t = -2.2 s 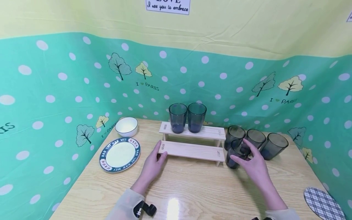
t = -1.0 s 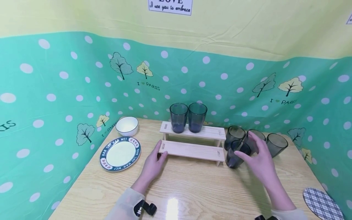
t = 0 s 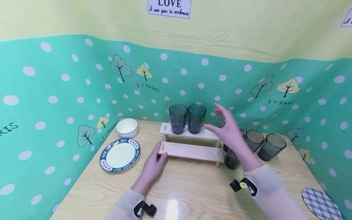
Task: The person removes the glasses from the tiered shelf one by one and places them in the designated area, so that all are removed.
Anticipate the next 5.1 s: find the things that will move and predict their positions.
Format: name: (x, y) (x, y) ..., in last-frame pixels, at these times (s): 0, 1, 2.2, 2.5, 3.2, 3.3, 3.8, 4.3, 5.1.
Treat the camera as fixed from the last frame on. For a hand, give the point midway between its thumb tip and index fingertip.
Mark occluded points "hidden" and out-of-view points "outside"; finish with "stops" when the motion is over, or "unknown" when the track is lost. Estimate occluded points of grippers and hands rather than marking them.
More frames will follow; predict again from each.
dark tinted drinking glass: (196, 119) (196, 119) (199, 121) (203, 122) (215, 130) (217, 131) (236, 137) (255, 142) (268, 152)
right hand: (209, 114) (194, 110) (196, 113) (200, 115) (213, 122) (216, 123) (236, 130) (257, 134) (271, 144)

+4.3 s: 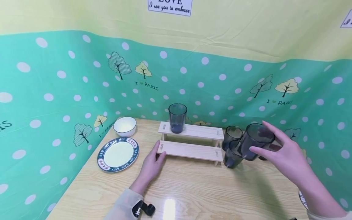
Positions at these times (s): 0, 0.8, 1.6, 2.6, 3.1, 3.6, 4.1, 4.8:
dark tinted drinking glass: (255, 142) (268, 151) (260, 158) (256, 158) stops
right hand: (257, 134) (270, 144) (262, 150) (257, 152) (259, 143) (241, 128) (213, 117) (190, 109)

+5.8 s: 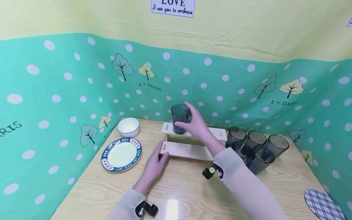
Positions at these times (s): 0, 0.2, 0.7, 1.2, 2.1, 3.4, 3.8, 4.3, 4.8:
dark tinted drinking glass: (180, 119) (180, 118) (180, 119) (183, 121) (206, 130) (275, 141) (293, 146) (297, 155) (293, 162)
right hand: (178, 112) (178, 111) (178, 112) (181, 114) (205, 122) (280, 131) (299, 138) (306, 147) (299, 153)

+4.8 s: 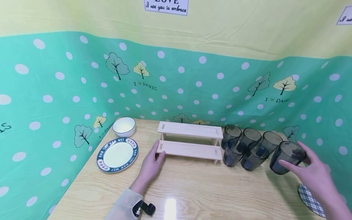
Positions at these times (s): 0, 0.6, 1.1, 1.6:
dark tinted drinking glass: (287, 158) (279, 160) (276, 160) (275, 161)
right hand: (293, 149) (283, 152) (280, 152) (279, 153)

